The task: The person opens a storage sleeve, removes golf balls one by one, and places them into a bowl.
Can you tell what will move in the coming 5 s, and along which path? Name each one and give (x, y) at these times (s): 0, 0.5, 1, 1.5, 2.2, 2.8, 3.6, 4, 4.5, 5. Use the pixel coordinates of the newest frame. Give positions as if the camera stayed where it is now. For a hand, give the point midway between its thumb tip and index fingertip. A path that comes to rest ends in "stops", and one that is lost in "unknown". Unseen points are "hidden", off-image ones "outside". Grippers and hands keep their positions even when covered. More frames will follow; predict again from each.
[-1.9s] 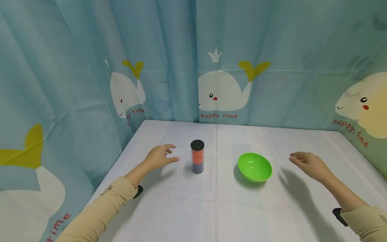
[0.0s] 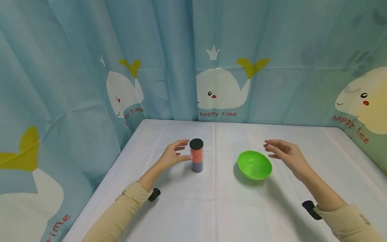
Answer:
clear plastic golf ball sleeve: (197, 159) (197, 159) (197, 159) (197, 158) (201, 159) (210, 157) (208, 154) stops
black round lid: (196, 143) (196, 143) (196, 143) (196, 144) (205, 141) (219, 142) (225, 145) stops
orange golf ball: (197, 152) (197, 152) (196, 152) (197, 152) (203, 149) (215, 150) stops
orange golf ball: (197, 159) (197, 159) (198, 159) (198, 158) (201, 157) (210, 156) (208, 154) stops
left hand: (190, 149) (194, 151) (197, 153) (198, 154) (204, 152) (217, 151) stops
right hand: (266, 146) (254, 147) (250, 148) (246, 149) (237, 150) (233, 144) (226, 145) (225, 145) stops

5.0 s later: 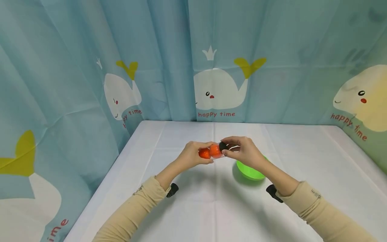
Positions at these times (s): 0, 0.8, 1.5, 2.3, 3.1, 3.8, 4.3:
black round lid: (224, 147) (224, 143) (228, 142) (236, 143) (233, 158) (226, 173) (225, 184)
right hand: (222, 148) (223, 145) (226, 142) (236, 145) (232, 158) (226, 175) (224, 186)

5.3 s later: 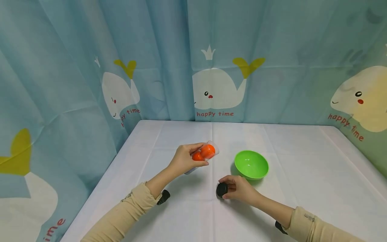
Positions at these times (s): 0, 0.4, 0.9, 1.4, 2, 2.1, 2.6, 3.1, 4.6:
right hand: (221, 191) (223, 193) (225, 195) (222, 187) (224, 166) (225, 162) (229, 150) (230, 144) (226, 146)

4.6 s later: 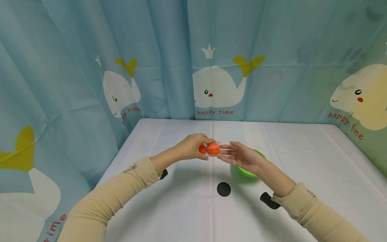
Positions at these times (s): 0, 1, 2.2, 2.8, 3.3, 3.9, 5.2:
clear plastic golf ball sleeve: (203, 149) (201, 145) (202, 145) (201, 147) (201, 151) (197, 151) (191, 153)
orange golf ball: (213, 149) (212, 148) (221, 149) (224, 146) (226, 145) (233, 146) (245, 154)
orange golf ball: (203, 149) (202, 146) (200, 145) (200, 147) (199, 150) (195, 151) (188, 153)
left hand: (212, 151) (210, 152) (209, 148) (210, 148) (209, 151) (205, 151) (198, 152)
right hand: (225, 144) (221, 147) (222, 147) (224, 144) (227, 144) (234, 145) (244, 153)

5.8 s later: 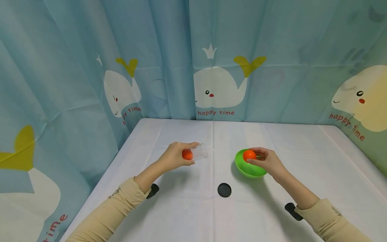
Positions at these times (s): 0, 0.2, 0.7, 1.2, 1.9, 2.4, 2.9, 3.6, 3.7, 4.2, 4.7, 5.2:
clear plastic golf ball sleeve: (190, 154) (190, 154) (191, 154) (192, 155) (194, 155) (194, 153) (194, 151) (197, 149) (197, 148) (201, 146) (203, 145) (206, 145)
orange golf ball: (249, 156) (249, 158) (248, 162) (246, 163) stops
orange golf ball: (187, 155) (187, 154) (188, 155) (190, 155) (192, 155) (192, 153) (191, 151) (195, 149) (195, 148) (199, 146) (201, 145) (205, 145)
left hand: (196, 153) (197, 153) (198, 153) (199, 154) (201, 154) (201, 153) (200, 150) (205, 149) (205, 148) (209, 146) (211, 146) (215, 147)
right hand: (248, 156) (248, 158) (246, 162) (246, 164) (245, 166) (244, 164) (245, 157) (248, 153) (248, 153) (245, 149) (236, 149) (231, 147)

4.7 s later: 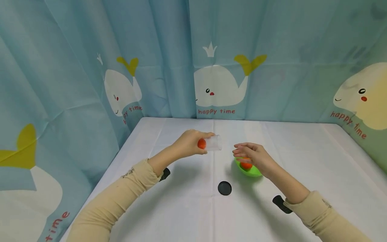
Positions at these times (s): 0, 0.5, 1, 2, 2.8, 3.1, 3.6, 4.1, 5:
orange golf ball: (201, 144) (205, 144) (208, 146) (210, 146) (210, 145) (210, 144) (221, 147) (223, 146) (226, 145)
right hand: (236, 148) (231, 146) (229, 145) (228, 147) (223, 146) (222, 145) (223, 145) (225, 143) (229, 142)

